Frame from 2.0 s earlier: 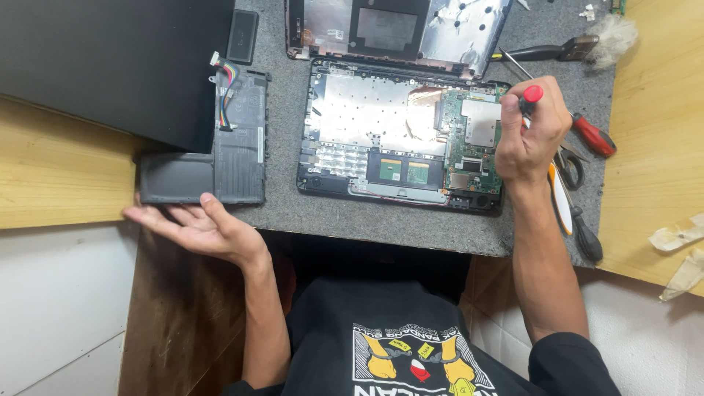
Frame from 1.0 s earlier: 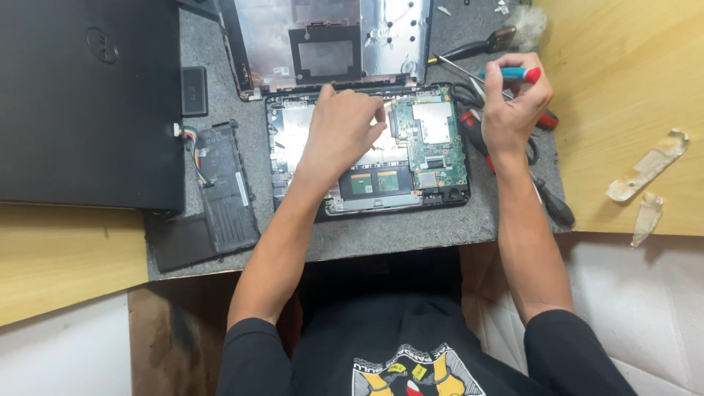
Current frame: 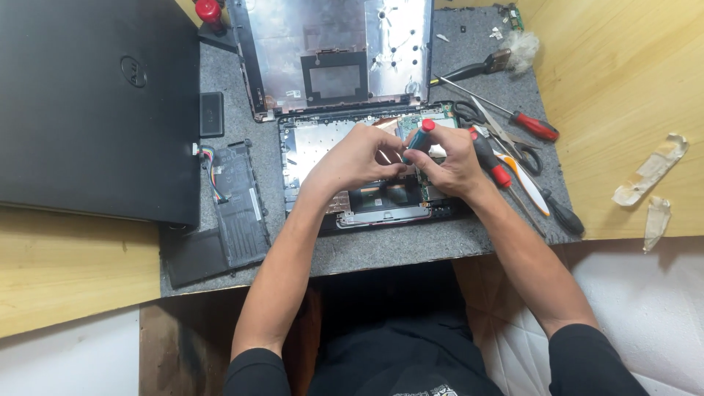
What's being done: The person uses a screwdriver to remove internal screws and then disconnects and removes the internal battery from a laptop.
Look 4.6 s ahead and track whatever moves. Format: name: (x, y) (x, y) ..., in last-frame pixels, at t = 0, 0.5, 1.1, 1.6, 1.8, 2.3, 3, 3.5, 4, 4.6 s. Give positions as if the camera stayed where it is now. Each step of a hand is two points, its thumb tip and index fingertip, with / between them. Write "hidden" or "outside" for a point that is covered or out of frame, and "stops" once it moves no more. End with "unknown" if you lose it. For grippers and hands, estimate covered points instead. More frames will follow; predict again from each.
small blue screwdriver with red cap: (416, 145) (407, 156) (402, 148) (408, 141) (396, 146) (521, 78) (510, 83) stops
large screwdriver with black grip and red ends: (498, 173) (498, 173) (498, 173) (498, 173) (498, 173) (498, 173) (507, 157) (421, 132) stops
left hand: (408, 173)/(419, 167) (412, 142)/(436, 130) (431, 141)/(392, 146) (423, 142)/(431, 135) (431, 143)/(425, 113) (373, 113)/(374, 89) (402, 130)/(415, 117) (413, 179)/(418, 177) (409, 173)/(416, 168) (412, 172)/(408, 171)
right hand: (404, 148)/(405, 145) (397, 165)/(396, 160) (394, 179)/(407, 167) (401, 171)/(402, 169) (395, 174)/(399, 171) (527, 89)/(527, 70) (501, 164)/(507, 153) (419, 138)/(422, 111) (420, 144)/(427, 119) (422, 141)/(431, 114)

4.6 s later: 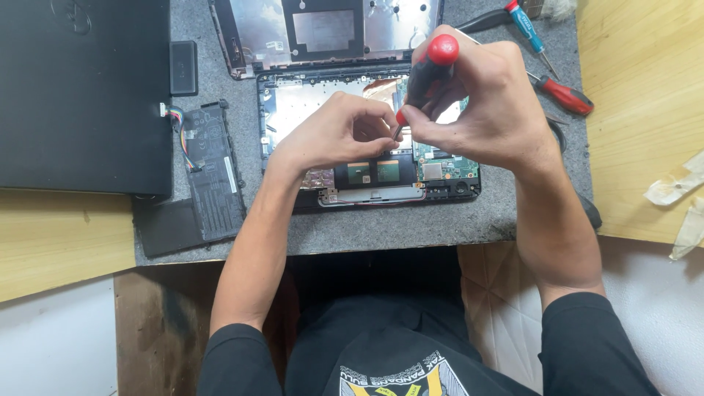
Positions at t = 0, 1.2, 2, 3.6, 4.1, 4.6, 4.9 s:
large screwdriver with black grip and red ends: (411, 106) (398, 106) (408, 106) (515, 72) (429, 109) (379, 115) (381, 117)
left hand: (398, 147)/(395, 145) (418, 145)/(396, 138) (424, 154)/(409, 126) (259, 181)/(260, 179) (369, 135)/(393, 94) (376, 137)/(391, 134) (381, 141)/(394, 135)
right hand: (407, 112)/(416, 79) (409, 126)/(396, 52) (405, 104)/(409, 86) (541, 59)/(539, 24) (414, 115)/(442, 83) (365, 104)/(379, 84) (367, 109)/(374, 85)

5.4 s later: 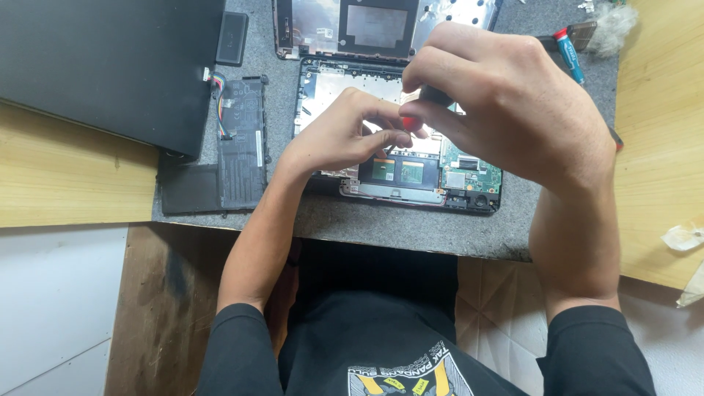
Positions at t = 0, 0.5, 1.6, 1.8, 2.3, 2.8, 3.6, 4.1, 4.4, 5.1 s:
large screwdriver with black grip and red ends: (415, 118) (413, 117) (399, 101) (401, 112) (409, 109) (408, 115) (414, 116) (404, 98) (432, 102) (463, 88)
left hand: (412, 140)/(424, 138) (409, 138)/(423, 133) (409, 124)/(381, 129) (418, 142)/(403, 114) (425, 150)/(410, 122) (410, 151)/(400, 153) (417, 155)/(417, 124) (403, 149)/(403, 134) (398, 159)/(402, 122) (301, 136)/(295, 134)
right hand: (405, 102)/(420, 90) (408, 98)/(422, 90) (378, 124)/(383, 53) (394, 104)/(380, 79) (393, 99)/(398, 53) (389, 140)/(365, 72) (402, 97)/(410, 72) (401, 117)/(403, 42) (425, 96)/(430, 53) (479, 79)/(488, 23)

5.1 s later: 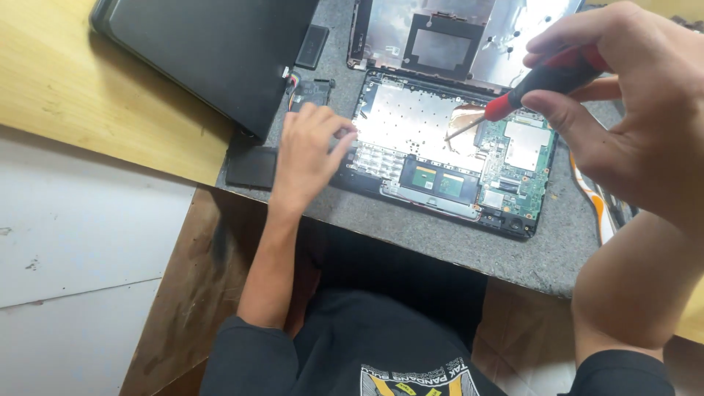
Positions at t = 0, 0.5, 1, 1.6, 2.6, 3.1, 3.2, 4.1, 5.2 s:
large screwdriver with black grip and red ends: (509, 102) (435, 121) (438, 119) (434, 122) (434, 123) (431, 115) (429, 111) (426, 114) (427, 105)
left hand: (356, 136)/(351, 134) (394, 148)/(406, 119) (427, 149)/(435, 144) (426, 148)/(436, 139) (428, 146)/(437, 151) (435, 156)/(423, 151) (435, 153)/(423, 150) (444, 149)/(432, 143) (428, 149)/(415, 144)
right hand: (525, 97)/(539, 48) (439, 111)/(445, 83) (439, 107)/(440, 81) (434, 112)/(438, 88) (424, 110)/(443, 74) (395, 105)/(409, 53) (403, 106)/(414, 69) (413, 86)/(436, 77) (390, 108)/(429, 69)

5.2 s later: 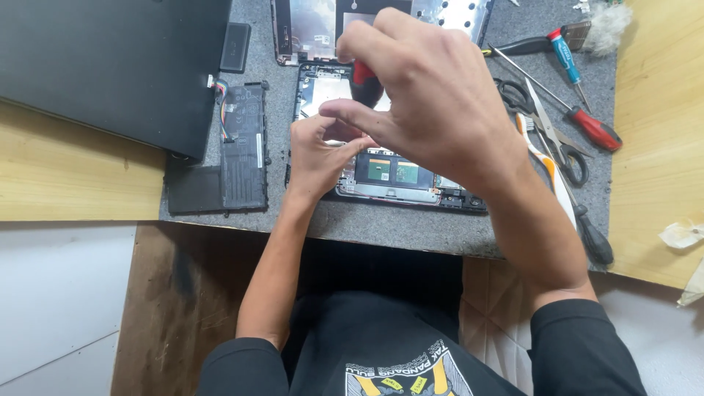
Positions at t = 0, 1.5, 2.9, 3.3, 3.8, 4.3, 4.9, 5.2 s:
large screwdriver with black grip and red ends: (364, 97) (500, 49) (453, 117) (455, 117) (457, 116) (463, 117) (459, 121) (455, 131)
left hand: (377, 140)/(363, 137) (351, 153)/(345, 151) (442, 151)/(446, 154) (446, 149)/(448, 153) (447, 150)/(450, 152) (447, 149)/(456, 149) (460, 159)/(448, 147) (451, 154)/(465, 154)
right hand: (321, 110)/(354, 62) (542, 26)/(553, 18) (476, 96)/(456, 81) (484, 100)/(463, 81) (483, 100)/(465, 77) (466, 103)/(502, 81) (445, 109)/(488, 69) (450, 148)/(439, 119)

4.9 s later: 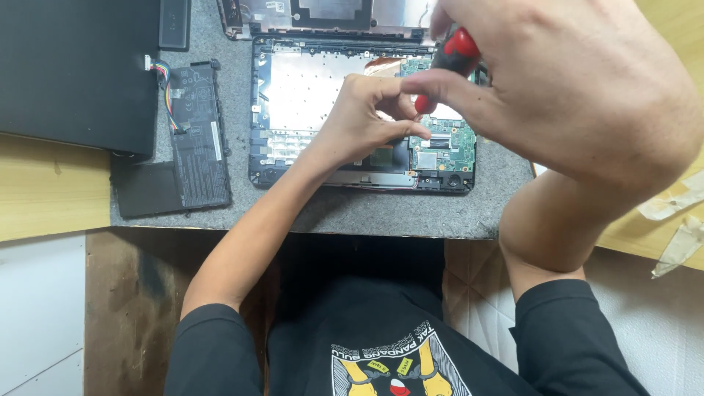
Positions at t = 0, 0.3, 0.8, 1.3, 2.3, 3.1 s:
large screwdriver with black grip and red ends: (429, 97) (424, 108) (422, 120) (434, 109) (427, 78) outside
left hand: (433, 137)/(420, 125) (423, 132)/(437, 132) (422, 127)/(427, 135) (419, 126)/(441, 122) (421, 144)/(412, 110) (378, 112)/(376, 114)
right hand: (411, 85)/(457, 35) (417, 132)/(404, 98) (424, 113)/(398, 130) (464, 85)/(461, 105) (446, 54)/(474, 26) outside

